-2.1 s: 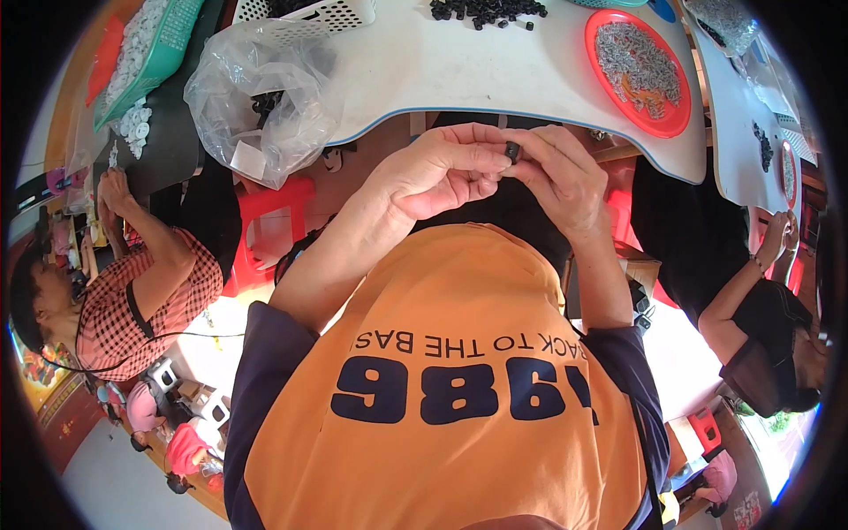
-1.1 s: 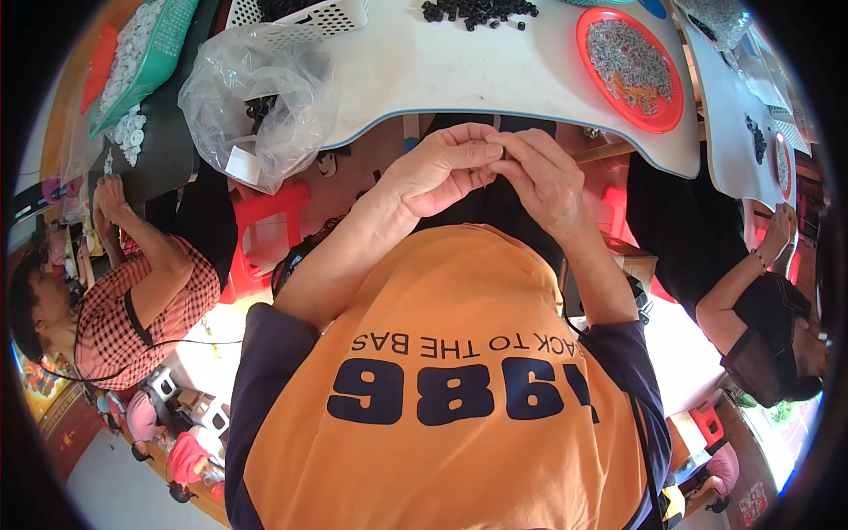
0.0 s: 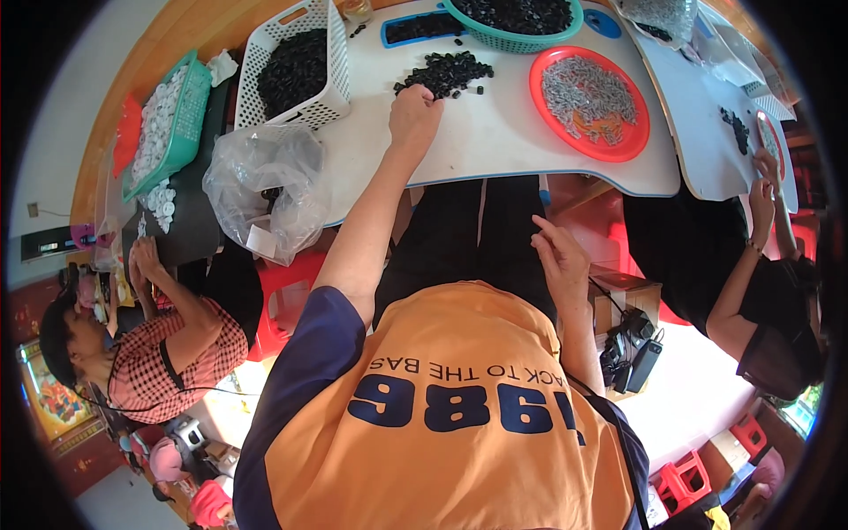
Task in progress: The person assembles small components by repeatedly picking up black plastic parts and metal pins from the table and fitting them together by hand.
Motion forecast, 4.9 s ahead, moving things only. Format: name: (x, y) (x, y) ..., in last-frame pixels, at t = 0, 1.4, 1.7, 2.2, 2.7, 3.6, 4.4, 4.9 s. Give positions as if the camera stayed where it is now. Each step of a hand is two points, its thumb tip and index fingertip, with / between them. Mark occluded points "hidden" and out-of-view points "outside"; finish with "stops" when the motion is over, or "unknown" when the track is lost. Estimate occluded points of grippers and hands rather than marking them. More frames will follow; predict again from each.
small black plastic part: hidden (438, 181) (444, 183) (450, 186) (469, 185) (451, 193) (398, 193) (390, 193)
left hand: (441, 103)/(430, 100) (430, 183)/(431, 175) (435, 184)/(437, 178) (441, 188)/(443, 181) (452, 187)/(460, 173) (435, 191)/(447, 185) (385, 194)/(393, 192) (378, 194)/(386, 190)
right hand: (537, 237)/(537, 218) (622, 127)/(621, 121) (629, 126)/(627, 120) (617, 122)/(618, 119) (519, 171)/(516, 164) (458, 197)/(455, 179) (459, 107)/(454, 94) (452, 105)/(449, 97)

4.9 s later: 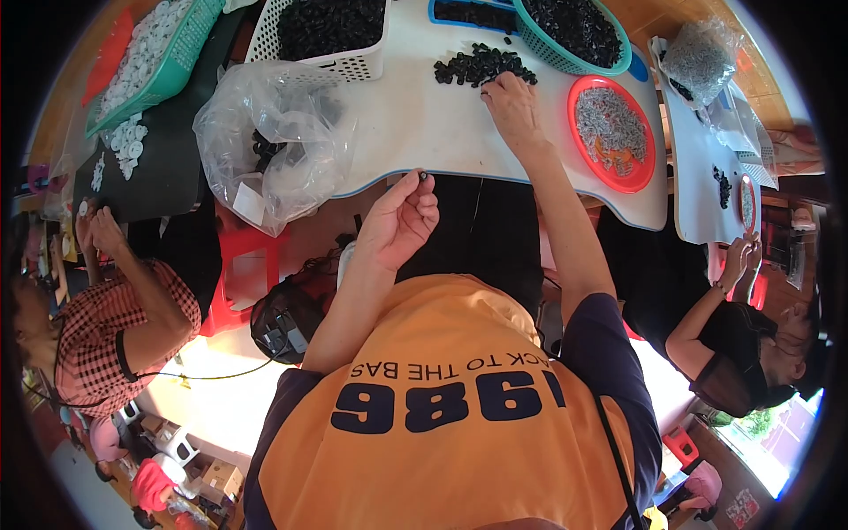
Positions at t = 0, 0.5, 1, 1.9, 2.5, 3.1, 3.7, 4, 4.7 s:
small black plastic part: (423, 176) (447, 158) (458, 167) (466, 187) (473, 194) (467, 203) (466, 205) (456, 177) hidden
left hand: (409, 174)/(418, 172) (430, 159)/(438, 153) (443, 165)/(449, 154) (453, 182)/(463, 175) (454, 200)/(466, 195) (449, 207)/(456, 205) (444, 202)/(457, 195) (438, 177)/(453, 166) (511, 100)/(504, 96)
right hand: (486, 99)/(485, 91) (470, 170)/(462, 156) (468, 176)/(464, 159) (462, 197)/(459, 175) (462, 211)/(466, 181) (456, 220)/(457, 187) (451, 217)/(456, 188) (470, 216)/(480, 165) (552, 229)/(553, 209)

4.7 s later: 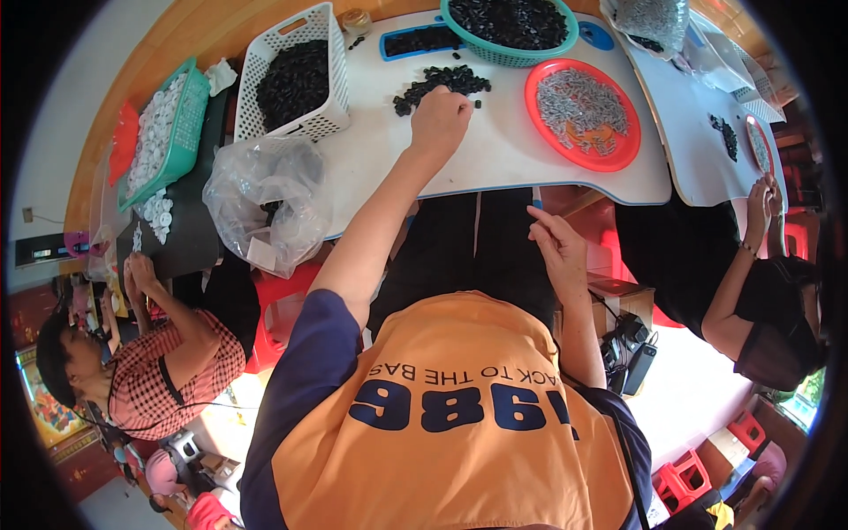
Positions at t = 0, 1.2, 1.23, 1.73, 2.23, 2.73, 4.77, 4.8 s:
small black plastic part: hidden hidden hidden hidden (452, 194) (474, 187) (394, 194) (398, 193)
left hand: (471, 112)/(465, 110) (432, 193)/(430, 186) (434, 193)/(432, 185) (448, 198)/(446, 190) (448, 200)/(448, 188) (475, 199)/(473, 179) (388, 206)/(388, 190) (392, 206)/(392, 189)
right hand: (534, 229)/(531, 209) (588, 136)/(585, 130) (589, 136)/(585, 131) (581, 130)/(578, 124) (577, 124)/(575, 117) (530, 162)/(523, 156) (433, 171)/(426, 162) (433, 181)/(427, 171)

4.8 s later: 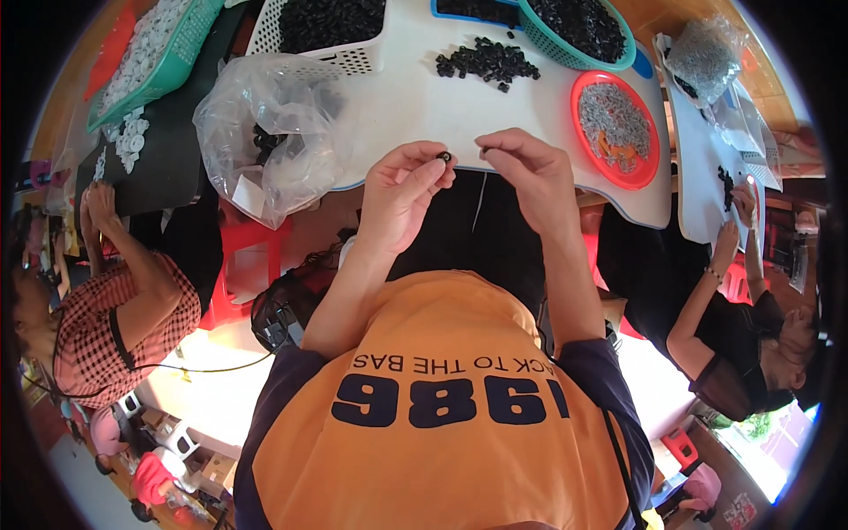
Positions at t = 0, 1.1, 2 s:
small black plastic part: (445, 156) (468, 198) (473, 201)
left hand: (434, 168)/(439, 151) (457, 195)/(472, 159) (456, 204)/(463, 199)
right hand: (487, 154)/(480, 141) (463, 217)/(458, 181) (463, 218)/(466, 187)

